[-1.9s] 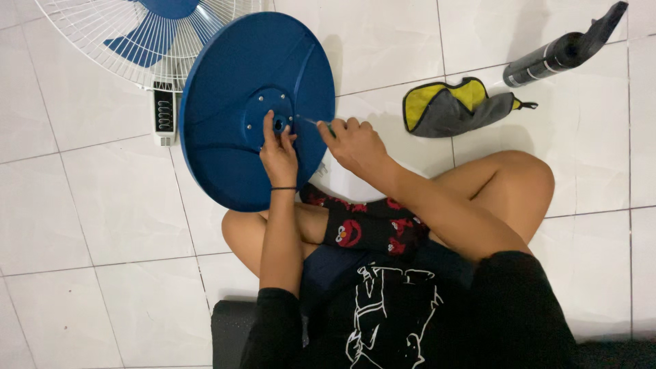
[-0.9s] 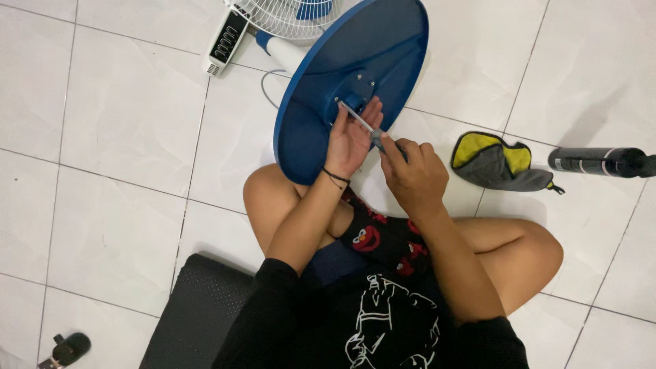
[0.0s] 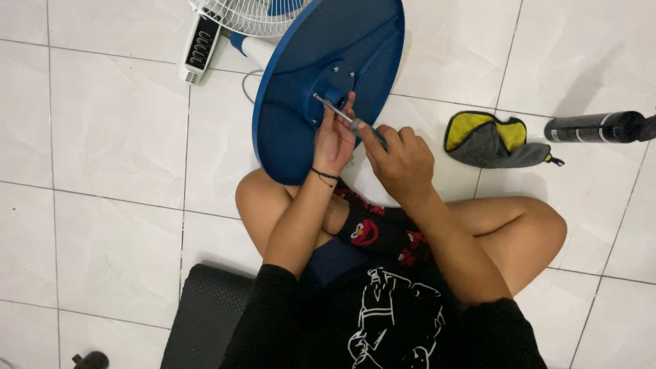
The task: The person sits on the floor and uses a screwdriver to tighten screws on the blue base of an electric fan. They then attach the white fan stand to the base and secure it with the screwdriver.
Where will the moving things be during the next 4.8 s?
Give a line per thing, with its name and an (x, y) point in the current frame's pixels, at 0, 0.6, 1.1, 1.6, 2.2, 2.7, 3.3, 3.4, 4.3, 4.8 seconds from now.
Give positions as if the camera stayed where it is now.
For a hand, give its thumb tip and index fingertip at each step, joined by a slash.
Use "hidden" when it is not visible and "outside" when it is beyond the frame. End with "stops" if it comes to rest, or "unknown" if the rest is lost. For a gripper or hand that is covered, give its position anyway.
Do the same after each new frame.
left hand: (325, 102)/(339, 98) (328, 101)/(344, 99) (330, 102)/(345, 99) (330, 103)/(345, 100) (332, 103)/(346, 100) (331, 104)/(344, 101) (331, 104)/(348, 99) (331, 104)/(349, 100) (329, 103)/(346, 97) (330, 101)/(358, 98)
right hand: (367, 138)/(361, 122) (361, 142)/(371, 118) (364, 141)/(379, 129) (364, 141)/(380, 129) (365, 141)/(378, 124) (367, 139)/(378, 128) (365, 136)/(383, 125) (365, 136)/(383, 123) (361, 137)/(367, 113) (366, 138)/(358, 119)

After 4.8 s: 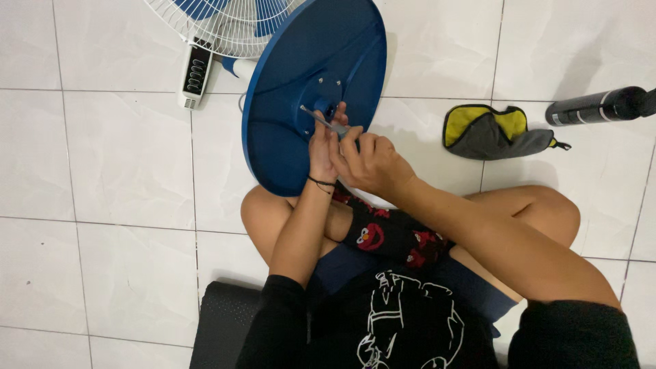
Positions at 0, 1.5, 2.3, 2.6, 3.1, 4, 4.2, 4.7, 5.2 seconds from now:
left hand: (315, 112)/(343, 106) (314, 115)/(332, 106) (313, 113)/(330, 107) (316, 112)/(334, 106) stops

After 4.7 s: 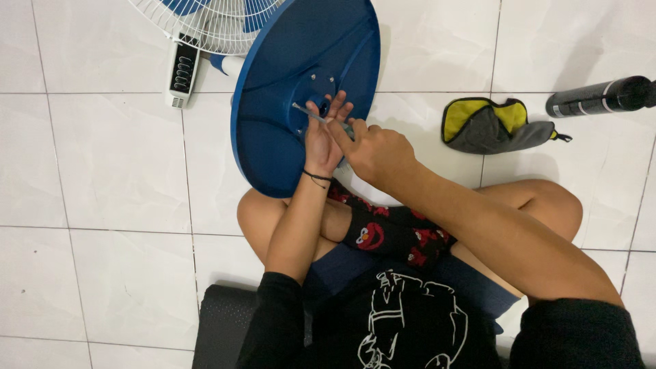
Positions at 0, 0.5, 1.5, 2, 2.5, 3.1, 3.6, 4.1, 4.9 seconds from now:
blue round fan base: (305, 91) (306, 93) (304, 94) (304, 93) (304, 93) (304, 94) (308, 91) (302, 97) (300, 105)
teal-handled screwdriver: (337, 127) (336, 128) (332, 128) (334, 127) (334, 126) (336, 129) (356, 129) (351, 160) (335, 158)
left hand: (306, 105)/(330, 99) (307, 106)/(331, 102) (306, 107)/(331, 102) (306, 106)/(332, 103) (306, 106)/(331, 104) (307, 107)/(332, 106) (323, 143)/(337, 134) (262, 151)/(234, 142) (263, 168)/(251, 161)
right hand: (351, 144)/(335, 119) (347, 138)/(328, 118) (342, 142)/(329, 118) (344, 145)/(330, 119) (344, 147)/(331, 120) (345, 150)/(330, 120) (361, 142)/(361, 120) (358, 172)/(353, 154) (347, 169)/(337, 154)

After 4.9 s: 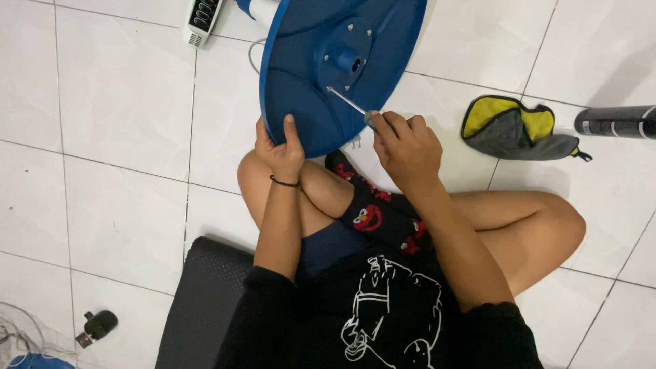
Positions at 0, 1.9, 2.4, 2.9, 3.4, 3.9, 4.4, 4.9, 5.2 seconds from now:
blue round fan base: (341, 56) hidden (352, 62) (340, 66) (335, 55) (350, 50) stops
teal-handled screwdriver: (369, 118) (379, 124) (379, 125) (365, 133) (365, 125) (371, 123) (373, 122) stops
right hand: (379, 132)/(374, 112) (386, 137)/(389, 123) (385, 136)/(386, 124) (372, 144)/(370, 130) (370, 136)/(371, 122) (377, 132)/(377, 119) (379, 134)/(381, 120) (384, 133)/(376, 120) (380, 129)/(380, 116)

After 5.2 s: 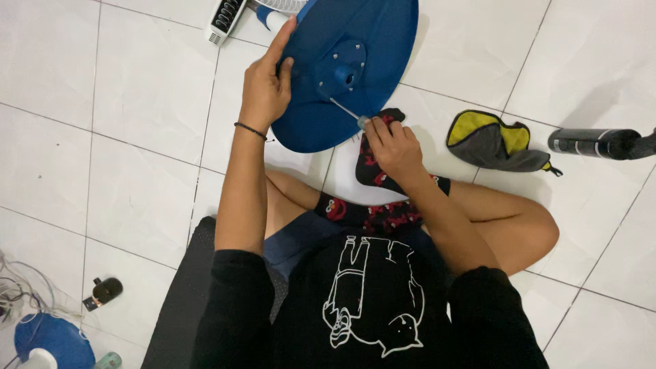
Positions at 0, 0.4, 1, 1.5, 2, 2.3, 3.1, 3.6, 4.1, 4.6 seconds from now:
right hand: (369, 133)/(369, 120) (368, 139)/(381, 125) (366, 138)/(378, 128) (369, 134)/(378, 125) (369, 136)/(379, 120) (370, 135)/(364, 122) (366, 138)/(374, 123) (369, 138)/(364, 121) (366, 140)/(368, 122) (368, 144)/(374, 127)

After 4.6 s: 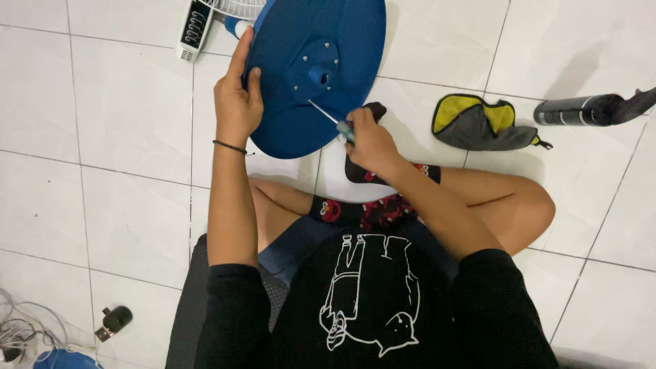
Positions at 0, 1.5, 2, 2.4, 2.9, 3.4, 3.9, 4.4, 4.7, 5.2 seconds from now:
left hand: (255, 70)/(246, 28) (253, 68)/(244, 30) (256, 66)/(247, 29) (257, 68)/(246, 30) (256, 68)/(247, 31) (258, 67)/(248, 30) (257, 68)/(248, 30) (257, 69)/(247, 32) (257, 67)/(246, 32) (265, 74)/(262, 63)
right hand: (346, 137)/(351, 119) (345, 135)/(350, 114) (348, 129)/(341, 113) (342, 128)/(344, 114) (349, 129)/(349, 112) (353, 130)/(339, 112) (346, 132)/(342, 111) (344, 131)/(341, 110) (350, 128)/(341, 109) (352, 123)/(337, 109)

